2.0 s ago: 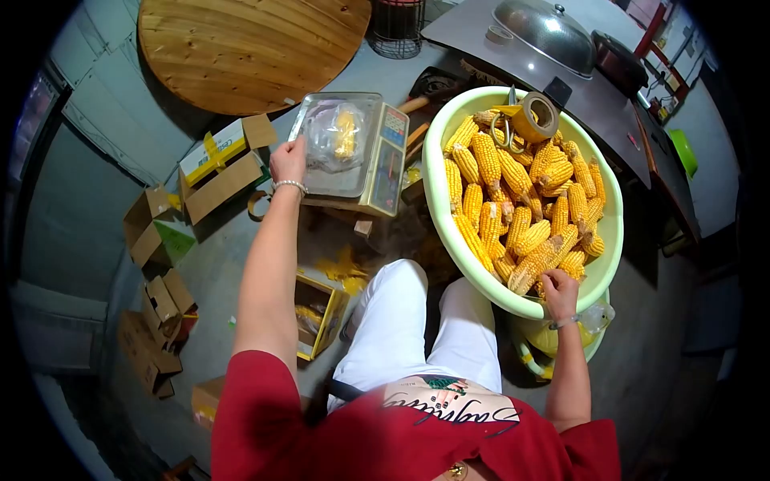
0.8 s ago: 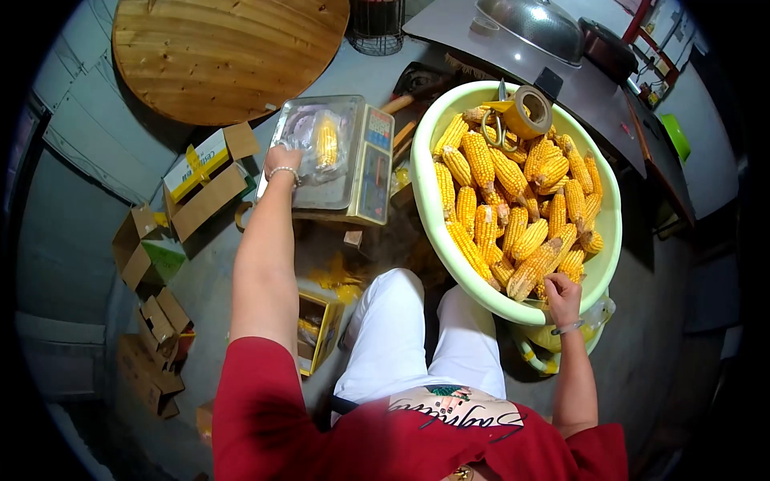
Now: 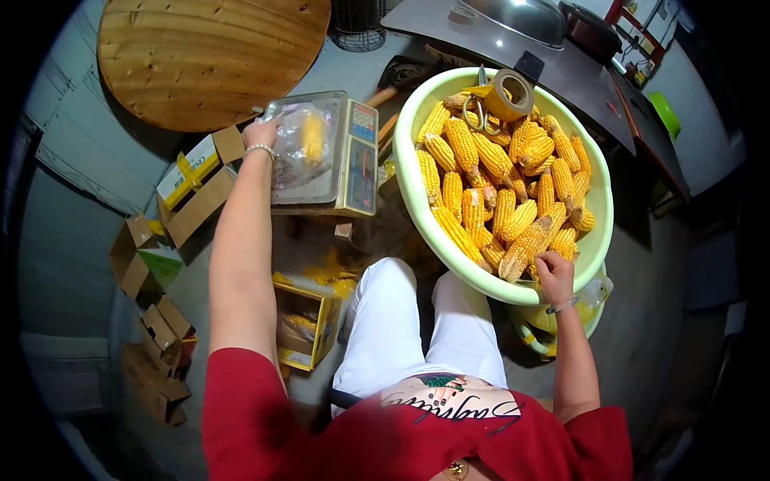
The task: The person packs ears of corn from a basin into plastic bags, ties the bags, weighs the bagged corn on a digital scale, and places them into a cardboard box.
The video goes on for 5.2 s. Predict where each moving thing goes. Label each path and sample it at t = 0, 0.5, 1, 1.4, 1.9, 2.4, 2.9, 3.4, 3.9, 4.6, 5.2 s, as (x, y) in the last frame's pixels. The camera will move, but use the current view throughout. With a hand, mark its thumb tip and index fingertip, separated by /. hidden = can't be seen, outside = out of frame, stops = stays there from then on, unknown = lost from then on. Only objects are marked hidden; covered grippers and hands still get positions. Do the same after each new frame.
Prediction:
clear plastic bag with a short ear of corn: (303, 139) (337, 119) (526, 205) (523, 259) (518, 260) (515, 265) (515, 264) (517, 263) (507, 257) (492, 260) (511, 267)
left hand: (275, 122)/(270, 131) (340, 39)/(341, 47) (537, 161)/(534, 162) (545, 220)/(540, 223) (554, 226)/(550, 224) (561, 246)/(554, 236) (559, 243)/(559, 227) (530, 245)/(538, 217) (510, 234)/(519, 224) (479, 239)/(474, 236) (531, 234)/(534, 219)
right hand: (538, 260)/(539, 260) (540, 260)/(539, 258) (550, 257)/(546, 256) (549, 260)/(554, 241) (535, 249)/(528, 243) (537, 235)/(527, 229) (543, 236)/(532, 253) (552, 229)/(533, 233) (534, 236)/(530, 235) (517, 269)/(514, 260) (524, 246)/(520, 237)

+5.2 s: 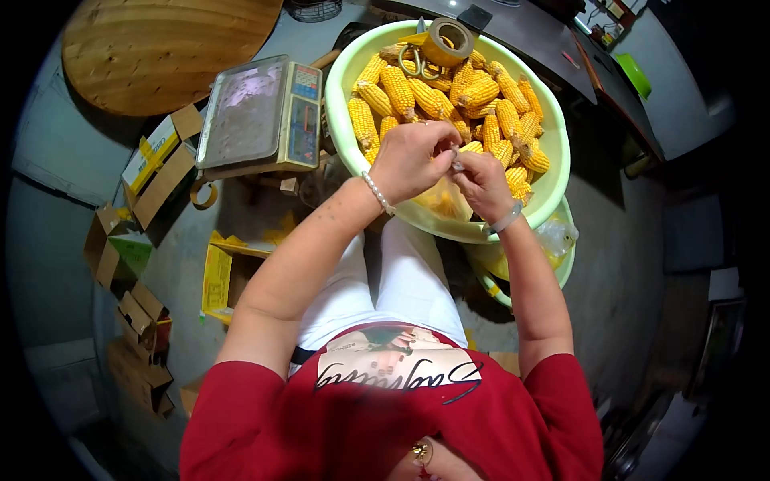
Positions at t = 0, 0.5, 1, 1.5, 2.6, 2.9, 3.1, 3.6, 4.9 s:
clear plastic bag with a short ear of corn: (443, 197) (445, 198) (333, 162) (211, 265) (250, 294) (256, 299) (261, 299) stops
left hand: (451, 154)/(454, 138) (452, 184)/(450, 182) (312, 125)/(317, 114) (191, 248)/(192, 244) (242, 291)/(245, 292) (250, 297)/(250, 301) (259, 302)/(258, 304) (272, 307)/(272, 306) (278, 297)/(277, 304)
right hand: (452, 172)/(447, 163) (466, 171)/(461, 157) (473, 187)/(467, 186) (465, 191)/(461, 190) (463, 194)/(462, 194) unknown

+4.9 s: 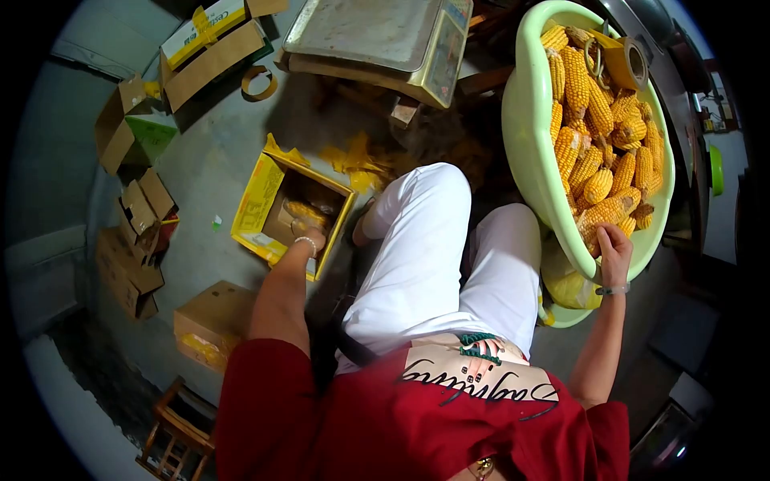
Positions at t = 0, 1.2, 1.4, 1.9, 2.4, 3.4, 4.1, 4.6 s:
clear plastic bag: hidden hidden hidden hidden (617, 283) (619, 300) (597, 312) (586, 285)
open yellow cardboard box: (292, 212) (297, 225) (302, 229) stops
left hand: (326, 234)/(321, 240) (325, 257)/(321, 255) (328, 254)/(320, 249) (457, 207)/(456, 202) (487, 227)/(484, 221) (485, 225)/(479, 219) (596, 325)/(590, 312) (584, 265)/(581, 256)
right hand: (601, 229)/(597, 226) (613, 236)/(611, 231) (619, 253)/(619, 247) (596, 314)/(595, 309) (602, 299)/(608, 288) (628, 308)/(631, 303) (616, 317)/(622, 308) (613, 291)/(611, 285)

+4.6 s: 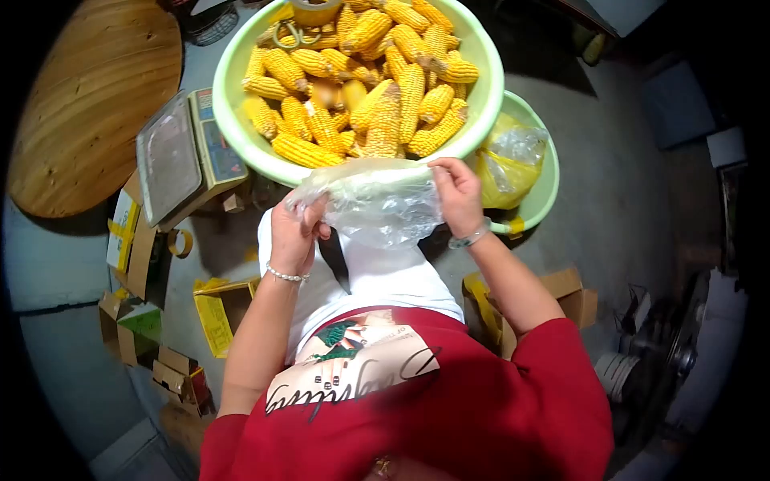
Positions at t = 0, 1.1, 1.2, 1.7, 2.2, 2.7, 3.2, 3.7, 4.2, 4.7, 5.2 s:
clear plastic bag: (371, 202) (366, 201) (364, 194) (370, 202) (357, 207) (365, 240) (343, 194) (319, 119) (303, 112) (289, 117) (269, 125)
long ear of corn with a pale end: (383, 125) (383, 125) (383, 125) (383, 125) (383, 125) (383, 125) (383, 125) (383, 125) (375, 133) (402, 95) (367, 138)
left hand: (325, 199)/(325, 193) (249, 215)/(251, 202) (246, 214)/(248, 197) (307, 200)/(308, 192) (301, 207)/(310, 208) (307, 266)/(307, 260) (267, 207)/(274, 207) (246, 119)/(258, 120) (252, 110)/(249, 110) (280, 127)/(230, 97) (323, 144)/(317, 127)
right hand: (435, 170)/(428, 167) (430, 162)/(416, 140) (435, 161)/(418, 139) (412, 167)/(389, 150) (364, 213)/(368, 197) (414, 244)/(396, 192) (407, 179)/(390, 144) (386, 138)/(374, 141) (378, 137)/(367, 139) (413, 114)/(397, 76) (374, 158)/(357, 113)

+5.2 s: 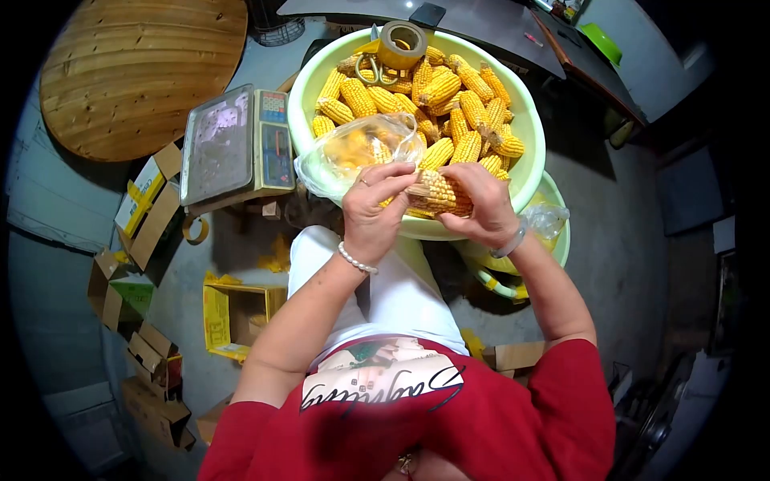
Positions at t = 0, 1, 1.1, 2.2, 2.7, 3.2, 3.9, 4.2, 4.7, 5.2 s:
clear plastic bag: (359, 152) (359, 152) (359, 152) (359, 164) (360, 158) (371, 157) (383, 153) (389, 155) (428, 198) (441, 210)
long ear of corn with a pale end: (440, 192) (380, 209) (392, 191) (356, 160) (356, 159) (364, 161) (372, 164) (374, 171) (415, 201) (415, 202)
left hand: (412, 189)/(412, 174) (347, 217)/(349, 223) (284, 218)/(287, 232) (317, 152)/(319, 154) (319, 151)/(321, 157) (324, 151)/(323, 153) (326, 122)/(327, 120) (333, 102)/(338, 94) (410, 164)/(414, 150) (452, 186)/(473, 168)
right hand: (448, 212)/(446, 172) (406, 227)/(400, 185) (412, 212)/(413, 173) (370, 174)/(356, 144) (375, 167)/(366, 140) (415, 119)/(417, 132) (456, 112)/(451, 118) (463, 99)/(449, 89) (466, 175)/(453, 163) (469, 178)/(459, 167)

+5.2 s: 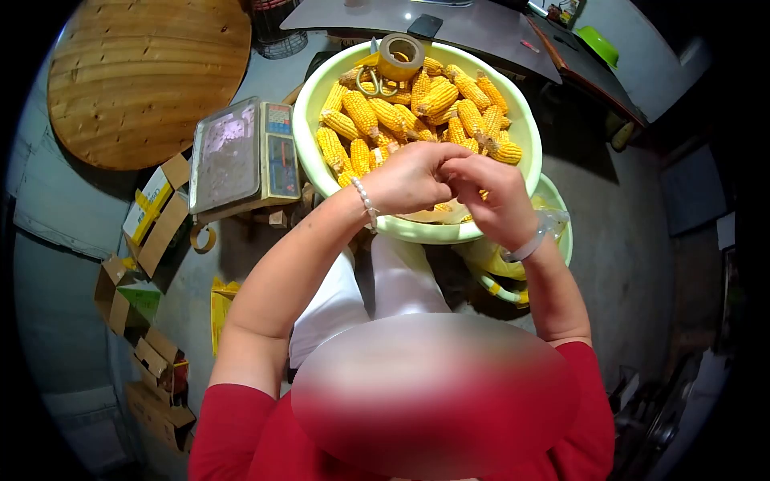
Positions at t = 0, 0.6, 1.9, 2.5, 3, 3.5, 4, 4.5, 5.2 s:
clear plastic bag: (436, 212) (427, 194) (221, 135) (218, 145) (223, 150) (226, 160) (230, 161) (226, 166) (226, 166)
long ear of corn with a pale end: (411, 203) (412, 203) (231, 141) (227, 154) (227, 150) (219, 152) stops
left hand: (446, 189)/(465, 172) (441, 143)/(438, 156) (191, 96)/(194, 97) (173, 104)/(175, 104) (212, 119)/(214, 124) (257, 199)/(252, 194) (277, 196)/(270, 187) (267, 224)/(257, 208) (332, 270)/(331, 268)
right hand: (460, 181)/(450, 171) (494, 177)/(490, 170) (479, 191)/(477, 187) stops

